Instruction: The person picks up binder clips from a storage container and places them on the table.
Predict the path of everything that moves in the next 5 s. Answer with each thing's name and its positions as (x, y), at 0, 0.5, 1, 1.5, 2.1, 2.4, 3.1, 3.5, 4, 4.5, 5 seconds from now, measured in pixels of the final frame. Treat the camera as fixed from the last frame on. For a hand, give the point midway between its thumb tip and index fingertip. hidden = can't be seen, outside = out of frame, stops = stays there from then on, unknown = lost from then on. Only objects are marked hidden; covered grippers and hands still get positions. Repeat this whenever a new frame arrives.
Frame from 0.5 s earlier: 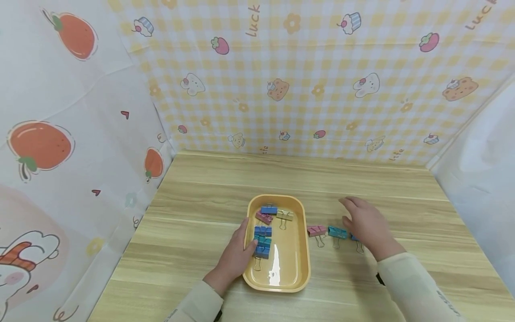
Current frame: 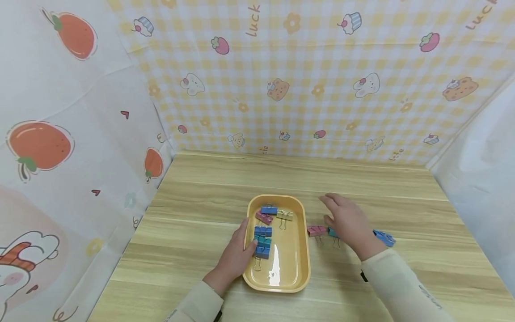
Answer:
right hand: (320, 208) (297, 211) (283, 217) (279, 220) (277, 219) (277, 220) (276, 220) (275, 220) (276, 224) (278, 227) (279, 229)

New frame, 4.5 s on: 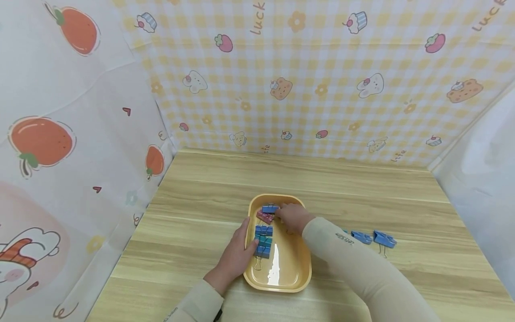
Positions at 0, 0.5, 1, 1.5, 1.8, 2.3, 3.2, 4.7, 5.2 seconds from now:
yellow binder clip: (278, 216) (279, 216) (279, 213) (282, 209) (286, 206) (293, 202) (318, 203) (374, 213) (386, 218)
right hand: (280, 227) (281, 228) (279, 222) (280, 212) (284, 210) (292, 206) (317, 204) (374, 215) (387, 222)

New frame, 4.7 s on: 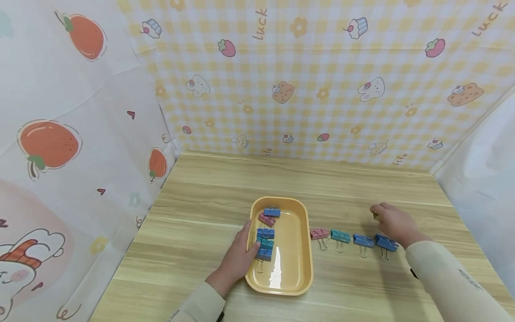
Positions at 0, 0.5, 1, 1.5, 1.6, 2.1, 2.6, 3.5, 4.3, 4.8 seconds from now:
yellow binder clip: (376, 216) (389, 221) (396, 229) (398, 236) (399, 236) (400, 240) (399, 241) (398, 241) (405, 246) (409, 249)
right hand: (376, 218) (388, 225) (396, 232) (396, 241) (396, 242) (399, 246) (399, 248) (397, 246) (392, 238) (393, 225)

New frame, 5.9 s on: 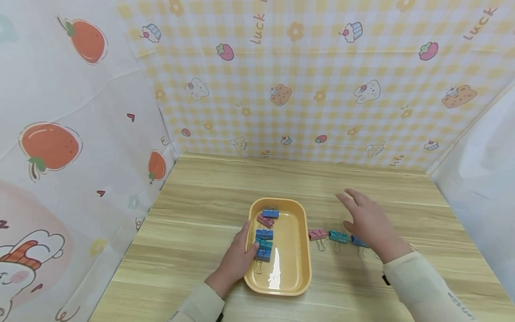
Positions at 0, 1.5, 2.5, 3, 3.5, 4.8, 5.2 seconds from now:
blue binder clip: (263, 255) (263, 255) (259, 253) (257, 256) hidden (257, 266) (259, 267)
right hand: (339, 211) (268, 258) (260, 269) (257, 271) (256, 267) stops

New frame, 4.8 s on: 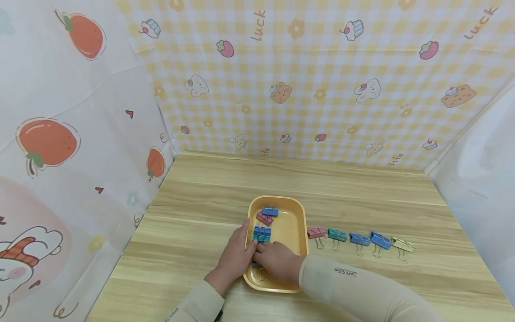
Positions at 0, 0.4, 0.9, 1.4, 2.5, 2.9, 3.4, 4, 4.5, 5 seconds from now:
blue binder clip: (256, 264) (258, 265) hidden hidden (266, 252) (270, 242) (280, 232) (295, 230) (307, 231) (315, 236)
right hand: (252, 265) (253, 265) (256, 265) (258, 262) (265, 255) (270, 245) (279, 237) (294, 233) (306, 233) (315, 238)

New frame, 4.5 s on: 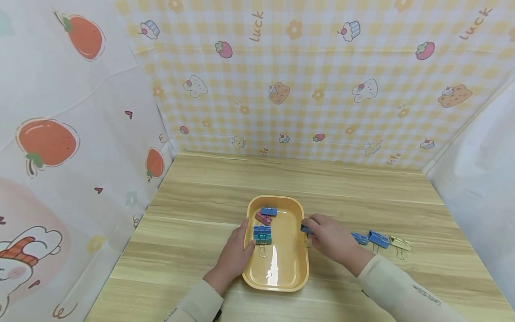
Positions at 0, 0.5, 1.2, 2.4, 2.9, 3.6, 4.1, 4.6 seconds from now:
blue binder clip: (306, 230) (314, 235) (316, 244) (312, 256) stops
right hand: (305, 232) (313, 237) (315, 244) (310, 259) stops

